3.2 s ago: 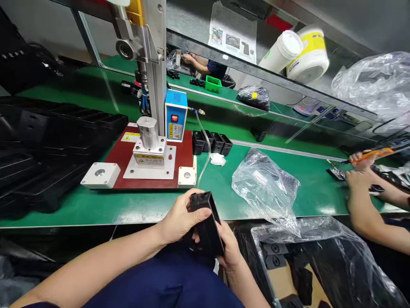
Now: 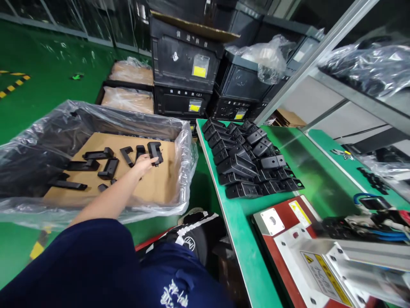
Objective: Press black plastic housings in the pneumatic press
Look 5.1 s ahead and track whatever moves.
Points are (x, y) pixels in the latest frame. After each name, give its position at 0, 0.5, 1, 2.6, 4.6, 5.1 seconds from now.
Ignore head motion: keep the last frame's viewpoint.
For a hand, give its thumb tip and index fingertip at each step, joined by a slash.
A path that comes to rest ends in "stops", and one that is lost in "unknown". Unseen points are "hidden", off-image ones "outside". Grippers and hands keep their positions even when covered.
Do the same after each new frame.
black ribbed plastic bracket: (154, 155) (287, 256) outside outside (391, 277) (391, 277)
left hand: (166, 153)/(165, 151) (294, 295)/(292, 257) outside/(335, 278) outside (272, 277)/(286, 281) (288, 282)/(292, 285)

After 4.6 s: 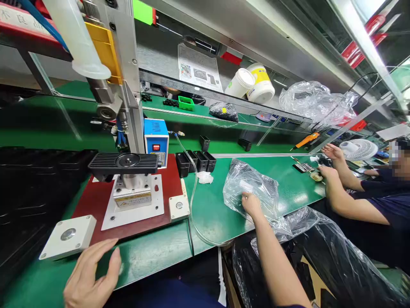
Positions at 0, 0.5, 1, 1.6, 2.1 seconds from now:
left hand: (117, 252)/(115, 245) (115, 244)/(118, 241) (114, 246)/(118, 243) (104, 255)/(111, 250) (105, 256)/(113, 251)
right hand: (239, 193)/(241, 195) (231, 176)/(235, 175) (256, 197)/(253, 194) (140, 161)/(126, 161) (116, 170)/(113, 159)

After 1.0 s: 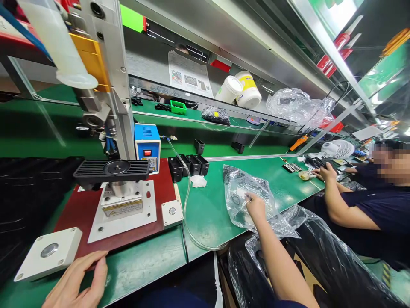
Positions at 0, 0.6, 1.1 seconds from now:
left hand: (102, 259)/(106, 255) (90, 270)/(98, 263) (91, 271)/(100, 264)
right hand: (248, 197)/(245, 194) (129, 167)/(113, 169) (103, 178)/(100, 167)

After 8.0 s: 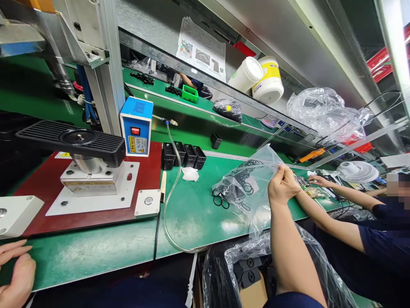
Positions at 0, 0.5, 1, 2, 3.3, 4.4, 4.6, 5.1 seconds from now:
clear plastic bag of rubber rings: (250, 184) (245, 187) (251, 192) stops
black plastic box housing: hidden hidden hidden hidden (280, 257) (89, 243) (69, 243) (40, 237)
right hand: (281, 165)/(279, 164) (254, 169)/(255, 162) (220, 193)/(226, 185) (169, 207)/(164, 199) (268, 251)/(271, 261) (79, 266)/(86, 243) (73, 275)/(86, 227) (43, 273)/(58, 216)

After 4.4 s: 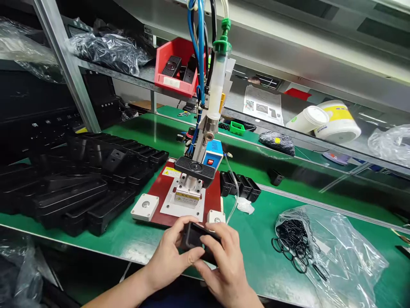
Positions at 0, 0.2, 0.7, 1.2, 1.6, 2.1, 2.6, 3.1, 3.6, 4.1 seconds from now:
black plastic box housing: (201, 241) (195, 236) (189, 226) (175, 274) (202, 192) (196, 164) (196, 166) (195, 166) (197, 167) (196, 162)
left hand: (202, 249)/(197, 223) (187, 235)/(186, 214) (188, 230)/(174, 194) (193, 250)/(201, 263) (188, 187)/(192, 174) (187, 146)/(193, 152) (188, 155)/(193, 153) (187, 156)/(193, 154) (185, 160)/(186, 150) (187, 163)/(187, 147)
right hand: (199, 255)/(202, 241) (201, 259)/(204, 228) (199, 248)/(202, 216) outside/(183, 244) (203, 208)/(212, 177) (199, 165)/(200, 155) (209, 162)/(200, 156) (209, 163)/(201, 157) (204, 177)/(214, 157) (203, 173)/(210, 159)

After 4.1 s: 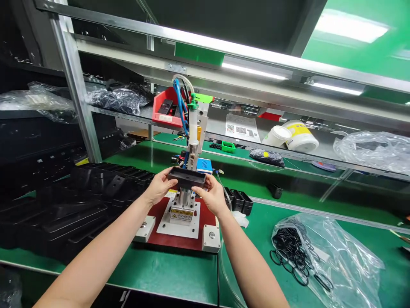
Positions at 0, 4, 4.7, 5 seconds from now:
black ribbed plastic bracket: hidden (128, 240) (175, 249) (176, 247)
left hand: (179, 179)/(179, 167) (114, 243)/(111, 226) (161, 246)/(169, 244) (164, 256)/(176, 259)

